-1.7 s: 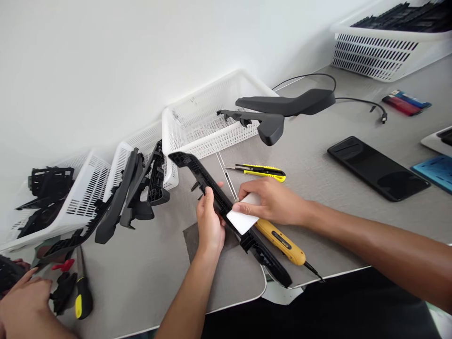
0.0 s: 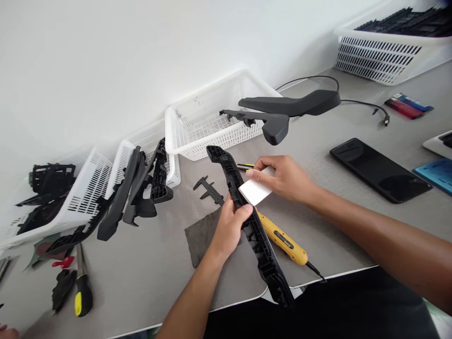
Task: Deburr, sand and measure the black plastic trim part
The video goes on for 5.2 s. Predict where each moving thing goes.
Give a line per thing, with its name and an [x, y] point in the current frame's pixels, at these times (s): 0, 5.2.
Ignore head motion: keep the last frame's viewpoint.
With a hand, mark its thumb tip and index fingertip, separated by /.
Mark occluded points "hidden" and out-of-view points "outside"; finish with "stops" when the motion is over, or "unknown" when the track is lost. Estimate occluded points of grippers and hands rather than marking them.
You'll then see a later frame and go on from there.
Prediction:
white and grey sanding block: [258, 186] [252, 211]
right hand: [244, 173]/[256, 180] [238, 205]/[249, 201]

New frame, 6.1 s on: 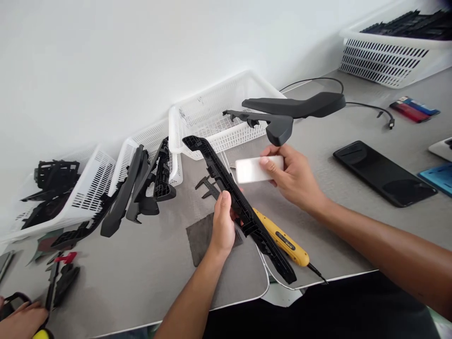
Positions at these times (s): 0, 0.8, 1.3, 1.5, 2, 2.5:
long ribbed black plastic trim part: [239, 204] [245, 225] [240, 230] [243, 230] [242, 231] [238, 235]
white and grey sanding block: [259, 169] [251, 183] [251, 192] [258, 171] [259, 169] [249, 190]
left hand: [225, 190]/[241, 194] [249, 205]/[239, 191] [228, 188]/[241, 195] [242, 192]/[246, 197] [243, 193]/[250, 196] [229, 185]/[239, 194]
right hand: [255, 160]/[259, 162] [249, 194]/[245, 185] [256, 202]/[246, 197] [258, 184]/[250, 177] [260, 182]/[250, 174] [254, 200]/[241, 195]

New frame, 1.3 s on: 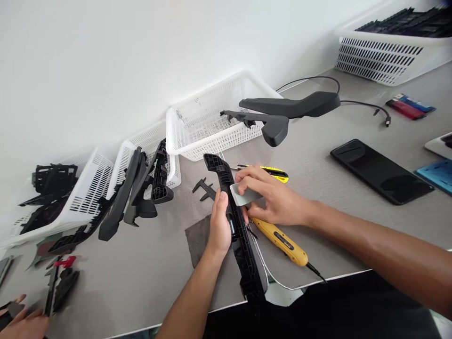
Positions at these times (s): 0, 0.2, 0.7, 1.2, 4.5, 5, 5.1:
white and grey sanding block: [249, 192] [255, 171] [256, 169] [247, 191] [243, 203] [249, 184] [246, 192]
left hand: [226, 189]/[239, 195] [239, 192]/[245, 198] [241, 194]/[248, 197] [227, 186]/[238, 195] unknown
right hand: [255, 203]/[244, 198] [256, 184]/[248, 177] [258, 182]/[248, 174] [252, 200]/[239, 196] [250, 213]/[234, 209] [249, 196]/[237, 189] [247, 204]/[235, 196]

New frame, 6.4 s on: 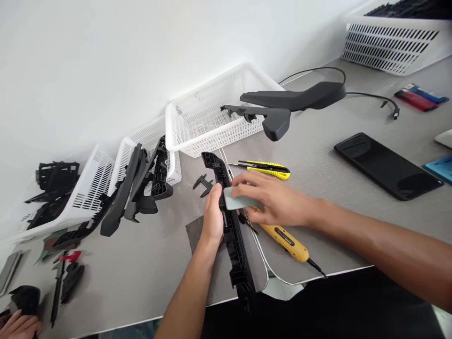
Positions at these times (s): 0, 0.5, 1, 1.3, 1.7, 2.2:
long ribbed black plastic trim part: [232, 229] [233, 228] [235, 219] [236, 222] [241, 226] [238, 228]
white and grey sanding block: [243, 197] [240, 199] [246, 184] [248, 181] [252, 171] [249, 180]
left hand: [220, 182]/[228, 192] [216, 180]/[228, 186] [227, 183]/[243, 207] [229, 185]/[245, 203] [250, 206]/[249, 188] [246, 205]/[245, 190]
right hand: [249, 207]/[233, 203] [247, 210]/[231, 207] [248, 193]/[237, 187] [250, 191]/[239, 183] [251, 181]/[243, 173] [250, 188]/[238, 179]

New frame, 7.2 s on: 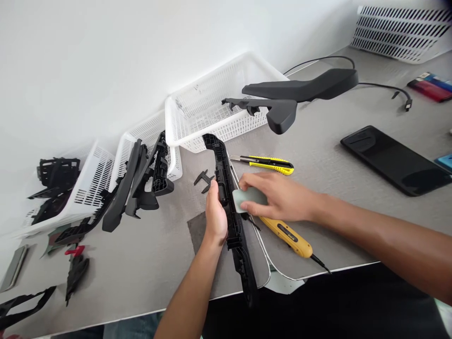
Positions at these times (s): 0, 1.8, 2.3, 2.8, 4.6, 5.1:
long ribbed black plastic trim part: [232, 217] [243, 218] [242, 214] [242, 209] [234, 209] [234, 208]
white and grey sanding block: [251, 200] [263, 171] [249, 221] [266, 170] [253, 200] [251, 220]
left hand: [214, 177]/[228, 178] [240, 184]/[252, 183] unknown
right hand: [241, 209]/[245, 200] [251, 164]/[260, 164] [239, 221]/[244, 215] [251, 164]/[262, 165] [239, 200]/[245, 196] [241, 223]/[237, 215]

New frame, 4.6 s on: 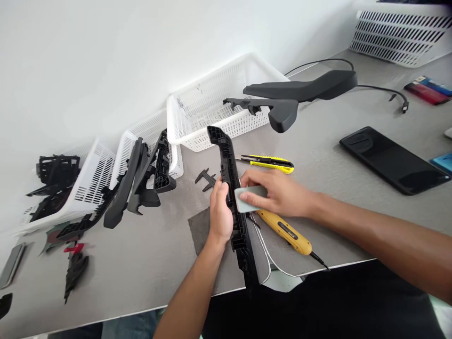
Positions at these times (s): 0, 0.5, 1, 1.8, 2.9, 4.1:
long ribbed black plastic trim part: [235, 207] [235, 206] [234, 204] [242, 173] hidden [224, 169]
white and grey sanding block: [254, 198] [251, 217] [250, 208] [257, 182] [253, 196] [247, 190]
right hand: [240, 197]/[246, 194] [242, 219]/[238, 212] [237, 209]/[244, 200] [244, 176]/[253, 176] [239, 197]/[249, 193] [252, 200]/[245, 208]

